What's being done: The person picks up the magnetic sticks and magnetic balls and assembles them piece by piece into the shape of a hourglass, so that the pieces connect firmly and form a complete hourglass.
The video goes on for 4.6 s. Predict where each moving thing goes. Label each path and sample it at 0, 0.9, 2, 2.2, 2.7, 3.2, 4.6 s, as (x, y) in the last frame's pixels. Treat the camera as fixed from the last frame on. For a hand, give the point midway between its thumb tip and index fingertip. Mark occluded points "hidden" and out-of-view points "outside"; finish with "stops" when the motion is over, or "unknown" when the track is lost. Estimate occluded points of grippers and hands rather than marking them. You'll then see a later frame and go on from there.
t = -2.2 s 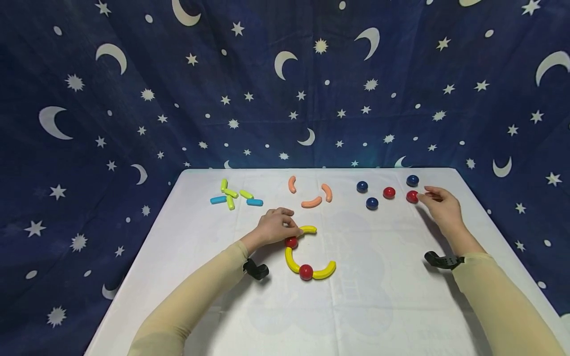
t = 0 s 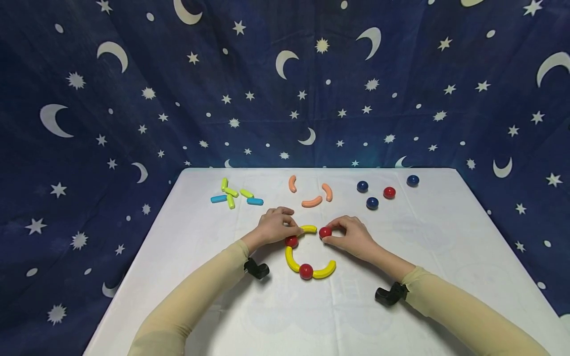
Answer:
ring of yellow curved sticks and red balls: (307, 253) (308, 253) (317, 250) stops
right hand: (328, 235) (325, 234) (340, 247) (344, 239) (342, 244) (338, 241) (332, 235)

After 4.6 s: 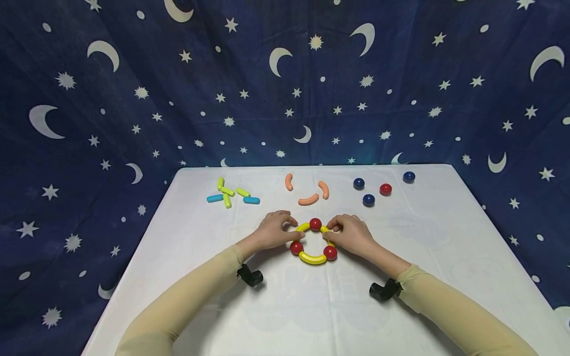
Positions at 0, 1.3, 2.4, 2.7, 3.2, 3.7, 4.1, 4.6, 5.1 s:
red magnetic ball: (315, 224) (302, 226) stops
short lime green magnetic stick: (227, 201) (227, 201) (228, 202) (229, 202) (229, 204) (231, 208) (230, 208) (256, 205) (283, 211)
left hand: (302, 233) (302, 224) (224, 203) (227, 204) (224, 209) (231, 208) (231, 210) (258, 209) (286, 216)

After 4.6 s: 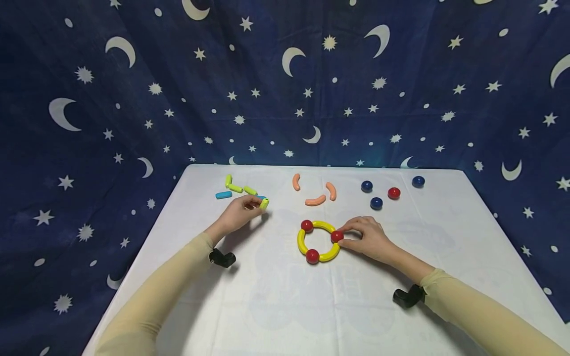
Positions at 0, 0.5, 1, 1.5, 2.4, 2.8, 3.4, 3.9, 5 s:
red magnetic ball: (307, 226) (307, 226) (307, 226) (307, 226) (307, 227) (310, 225) (321, 221) (331, 226) (341, 235)
short lime green magnetic stick: (264, 204) (290, 211) (305, 214) (307, 216) (306, 217) (310, 214) (323, 209) (333, 217) (345, 226)
left hand: (265, 208) (293, 215) (308, 218) (309, 220) (308, 253) (309, 254) (305, 240) (304, 227) (280, 198)
right hand: (341, 240) (341, 239) (341, 239) (341, 239) (341, 239) (342, 240) (339, 249) (333, 263) (345, 235)

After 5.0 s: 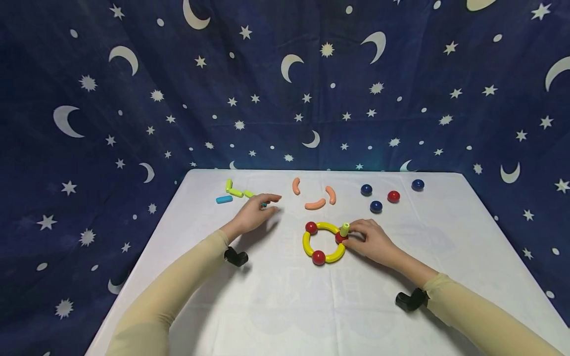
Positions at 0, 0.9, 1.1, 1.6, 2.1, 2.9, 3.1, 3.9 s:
short lime green magnetic stick: (248, 194) (252, 196) (252, 195) (255, 190) (278, 190) (310, 217) stops
left hand: (280, 202) (252, 194) (252, 196) (254, 191) (281, 193) (313, 222) (314, 223) (309, 250)

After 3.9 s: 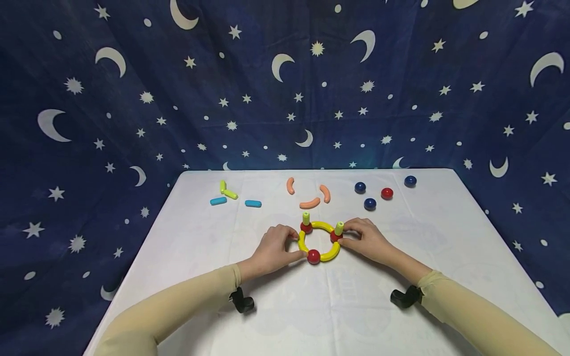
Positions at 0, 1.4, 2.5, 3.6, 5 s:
red magnetic ball: (337, 236) (323, 253) (317, 263) stops
short lime green magnetic stick: (339, 228) (323, 243) (317, 254) stops
short lime green magnetic stick: (306, 219) (326, 213) (337, 228) stops
short lime green magnetic stick: (223, 186) (223, 186) (223, 186) hidden (245, 186)
left hand: (305, 249) (298, 232) (304, 233) (232, 194) (247, 186)
right hand: (341, 237) (332, 253) (341, 236) stops

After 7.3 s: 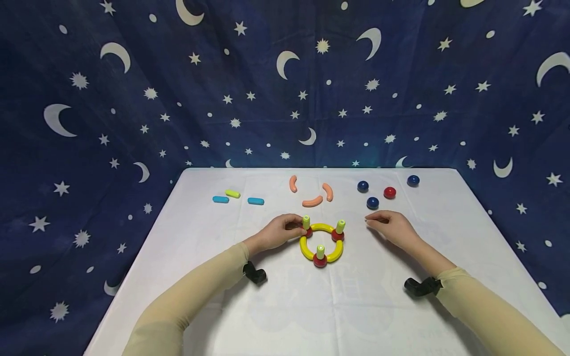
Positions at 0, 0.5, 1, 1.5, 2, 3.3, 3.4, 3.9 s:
red magnetic ball: (389, 193) (389, 193) (389, 193) (390, 193) (393, 186) (311, 210) stops
right hand: (370, 221) (399, 198) (397, 193) (397, 193) (399, 187) (314, 212) stops

